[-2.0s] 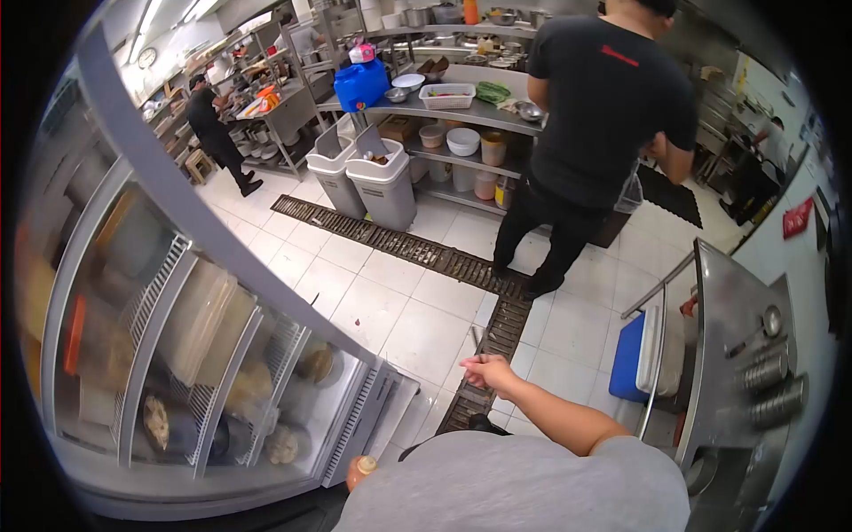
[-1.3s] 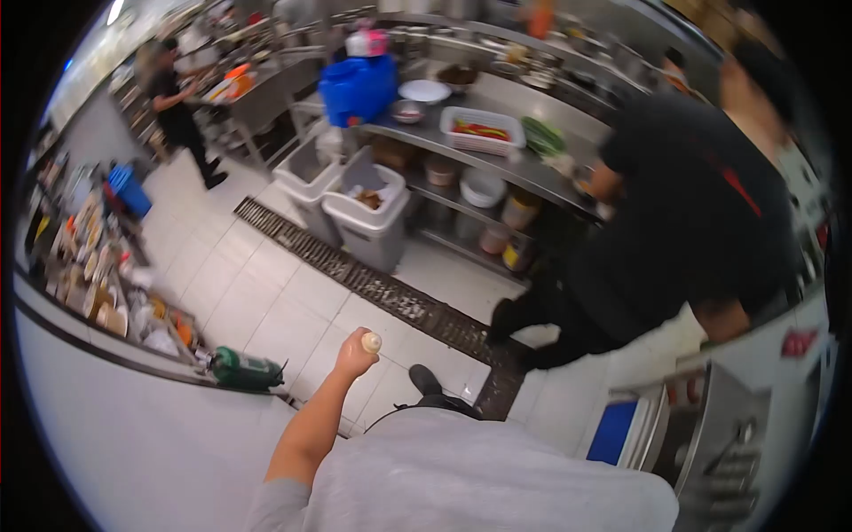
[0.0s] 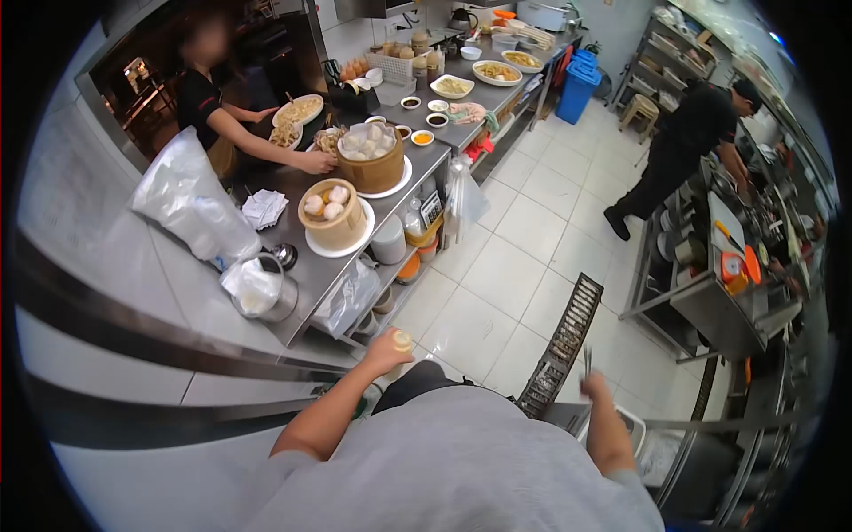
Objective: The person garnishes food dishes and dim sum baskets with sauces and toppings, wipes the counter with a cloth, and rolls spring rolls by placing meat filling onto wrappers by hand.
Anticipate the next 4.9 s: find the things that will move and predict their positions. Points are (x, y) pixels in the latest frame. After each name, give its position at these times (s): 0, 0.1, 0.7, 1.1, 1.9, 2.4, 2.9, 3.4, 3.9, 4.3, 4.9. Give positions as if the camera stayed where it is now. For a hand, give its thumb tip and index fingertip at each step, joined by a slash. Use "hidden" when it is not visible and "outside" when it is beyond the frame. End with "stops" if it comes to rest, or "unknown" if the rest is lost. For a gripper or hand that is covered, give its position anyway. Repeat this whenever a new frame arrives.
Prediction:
mayonnaise squeeze bottle: (401, 342) (382, 323) (460, 82) (457, 44) (440, 66) (437, 68) (437, 66) (455, 57) (451, 71) (449, 61) (449, 61)
metal tongs: (587, 363) (580, 261) (475, 104) stops
left hand: (412, 360)/(400, 337) (401, 336)/(382, 319) (471, 94)/(459, 87) (464, 70)/(449, 52) (444, 82)/(434, 82) (439, 79)/(433, 80) (438, 78)/(432, 79) (443, 97)/(427, 94) (445, 102)/(430, 96) (446, 98)/(429, 96) (447, 104)/(433, 97)
right hand: (573, 385)/(576, 389) (574, 286)/(575, 282) (480, 108)/(484, 101) (456, 46)/(446, 52) (436, 72)/(434, 67) (433, 75)/(429, 71) (433, 72)/(430, 67) (456, 54)/(451, 56) (450, 74)/(446, 78) (456, 62)/(453, 68) (471, 101)/(463, 91)

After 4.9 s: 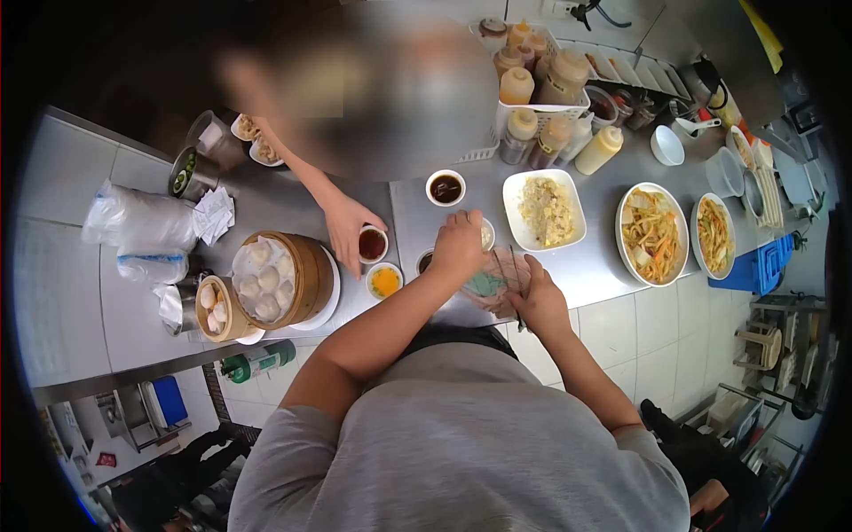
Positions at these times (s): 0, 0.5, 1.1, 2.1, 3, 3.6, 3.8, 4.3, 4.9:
small white dish of mayonnaise: (481, 235) (418, 222) (374, 196) hidden (369, 200) stops
squeeze bottle of brown sauce: (550, 141) (550, 138) (554, 143) (300, 204) (344, 256) (344, 251) (327, 220) (226, 276) (215, 260)
large bamboo steamer of dumplings: (270, 279) (270, 279) (270, 279) (270, 279) (195, 267) (217, 283) (251, 279) (271, 276) (271, 276)
left hand: (482, 253)/(473, 222) (429, 241)/(406, 215) (386, 208)/(353, 190) (247, 358)/(233, 336) (199, 320)/(173, 307) (221, 334)/(197, 320) (250, 335)/(225, 320) (247, 342)/(228, 332) (199, 313)/(201, 312)
right hand: (512, 293)/(530, 257) (529, 156)/(553, 127) (539, 132)/(568, 118) (249, 265)/(249, 260) (308, 292)/(297, 279) (303, 279)/(297, 257) (299, 269)/(300, 224) (222, 304)/(195, 283) (200, 293)/(192, 288)

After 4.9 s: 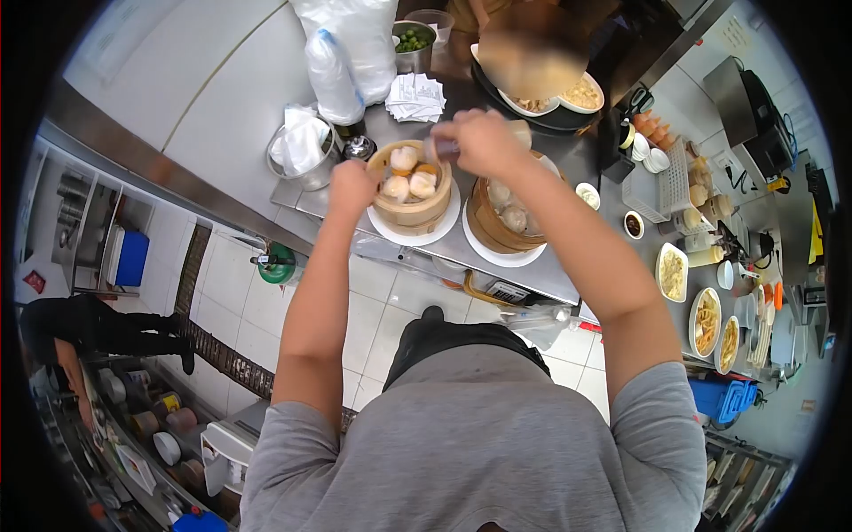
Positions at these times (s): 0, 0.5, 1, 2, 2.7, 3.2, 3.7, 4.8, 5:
squeeze bottle of brown sauce: (482, 140) (464, 137) (529, 105) (697, 236) stops
small bamboo steamer of shrimp dumplings: (409, 177) (338, 173) (411, 177) (422, 164) stops
small white plate: (415, 215) (415, 215) (415, 215) (415, 215) (415, 215) (415, 215) (415, 215) (428, 185) (426, 185)
wooden clothespin: hidden hidden hidden (592, 170) (592, 170) (592, 170) (592, 170) (469, 148) (456, 156)
left hand: (372, 171)/(366, 172) (298, 175)/(298, 174) (375, 171)/(367, 175) (414, 170)/(393, 160) (634, 296)/(612, 312) (445, 351)/(430, 351) (384, 270)/(374, 260) (391, 211)/(381, 208) (390, 212)/(379, 209)
right hand: (456, 153)/(444, 140) (438, 162)/(437, 160) (520, 135)/(530, 87) (695, 235)/(710, 231) (682, 306)/(685, 299) (606, 345)/(607, 338) (519, 312)/(513, 307) (476, 131)/(478, 132) (466, 132)/(470, 140)

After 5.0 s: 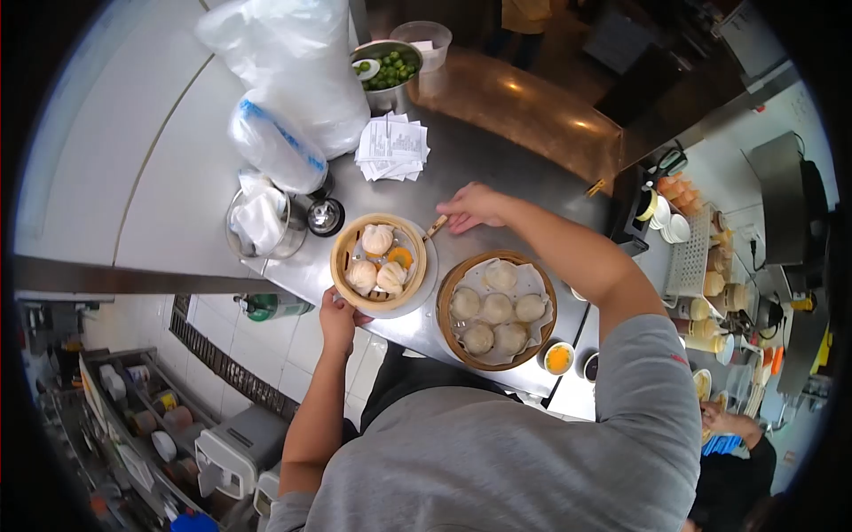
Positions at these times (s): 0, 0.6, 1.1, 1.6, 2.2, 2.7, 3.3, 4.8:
metal tongs: (622, 403) (622, 403) (622, 403) (625, 398) (696, 406) (750, 337) (745, 348) (745, 348)
large bamboo steamer of dumplings: (497, 310) (497, 310) (550, 186) (574, 178) stops
large bamboo steamer of dumplings: hidden hidden (530, 215) (556, 200) stops
large white plate: hidden (483, 319) (525, 222) (549, 209) stops
small bamboo steamer of shrimp dumplings: (378, 261) (438, 200) (474, 114) (485, 120) stops
small white plate: (393, 270) (435, 223) (457, 153) (467, 164) (467, 164) hidden hidden hidden
wooden clothespin: (435, 226) (491, 184) (507, 110) hidden hidden hidden hidden hidden
pink and green cloth: (615, 395) (615, 395) (615, 395) (615, 395) (615, 395) (612, 395) (683, 441) (648, 431)
left hand: (354, 296)/(345, 287) (400, 238)/(391, 226) (446, 163)/(447, 157) (516, 340)/(519, 323) (597, 407)/(627, 377) (621, 415)/(640, 392) (696, 424)/(707, 407) (683, 414)/(676, 407)
right hand: (444, 205)/(451, 212) (484, 359)/(475, 353) (543, 247)/(543, 247) (621, 423)/(630, 420) (702, 412)/(711, 412) (756, 357)/(758, 351) (708, 450)/(705, 439) (688, 435)/(682, 431)

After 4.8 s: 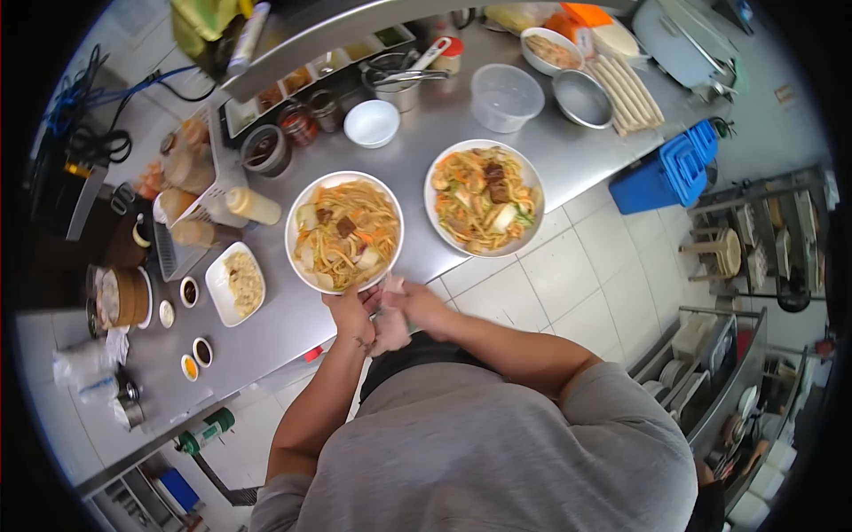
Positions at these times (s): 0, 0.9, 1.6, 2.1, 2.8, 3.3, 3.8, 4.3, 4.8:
pink and green cloth: (390, 317) (468, 150) (541, 195) (523, 225) (320, 312) stops
white bowl of stir-fried noodles: (483, 198) (486, 208) (486, 207) (466, 180) stops
white rectangular container of chopped scallions: (241, 117) (241, 117) (241, 117) (241, 117) (241, 117) (221, 109) (279, 197) (294, 196) (282, 206)
small metal spoon: hidden hidden hidden hidden hidden (218, 114) (284, 214) (311, 198) (316, 217)
left hand: (352, 277)/(344, 277) (450, 241)/(431, 209) (457, 246)/(442, 220) (429, 269)/(426, 248) (222, 366)/(217, 354) (185, 329)/(180, 317) (285, 223)/(278, 206) (308, 227)/(274, 198) (300, 233)/(262, 213)
right hand: (395, 290)/(391, 290) (475, 156)/(470, 149) (552, 181)/(543, 178) (506, 225)/(495, 210) (216, 133)/(221, 123) (236, 121)/(233, 120) (301, 237)/(297, 214) (349, 218)/(326, 193) (343, 209)/(335, 217)

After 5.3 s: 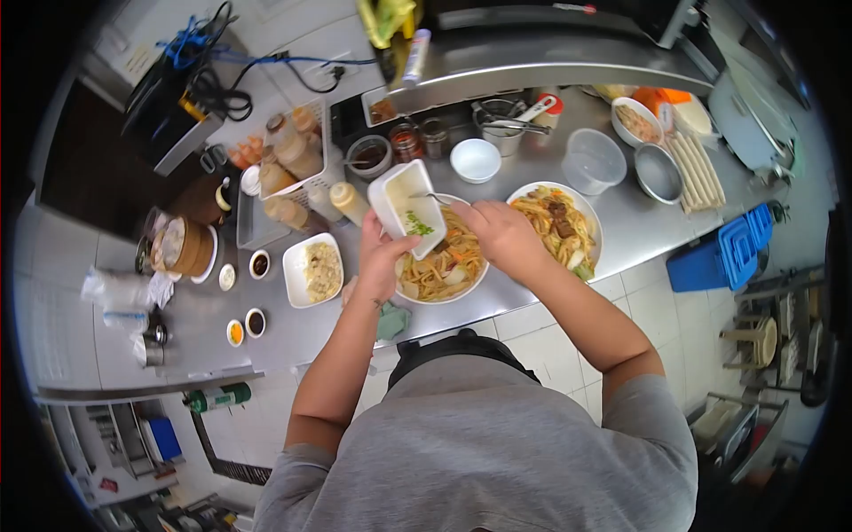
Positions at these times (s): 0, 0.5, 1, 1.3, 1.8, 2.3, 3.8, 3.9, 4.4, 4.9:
white rectangular container of chopped scallions: (407, 209) (557, 174) (525, 173) (474, 169) (359, 100) (354, 117) stops
small metal spoon: (429, 196) (555, 217) (581, 204) (484, 181) (363, 111) (358, 124) stops
small metal spoon: hidden hidden hidden hidden hidden hidden (388, 112) (388, 114) (382, 97) (429, 216)
left hand: (419, 240)/(387, 205) (568, 209)/(541, 158) (541, 199)/(514, 165) (469, 173)/(479, 177) (318, 220)/(332, 206) (300, 253)/(310, 235) (297, 288)/(305, 273) (298, 287)/(307, 272) (277, 279)/(287, 266) (283, 270)/(298, 257)
right hand: (480, 230)/(463, 206) (573, 227)/(566, 220) (602, 227)/(598, 218) (498, 192)/(500, 177) (358, 121)/(363, 115) (353, 116)/(357, 113) (393, 112)/(397, 111) (395, 115)/(398, 116) (395, 100)/(394, 101) (448, 219)/(447, 210)

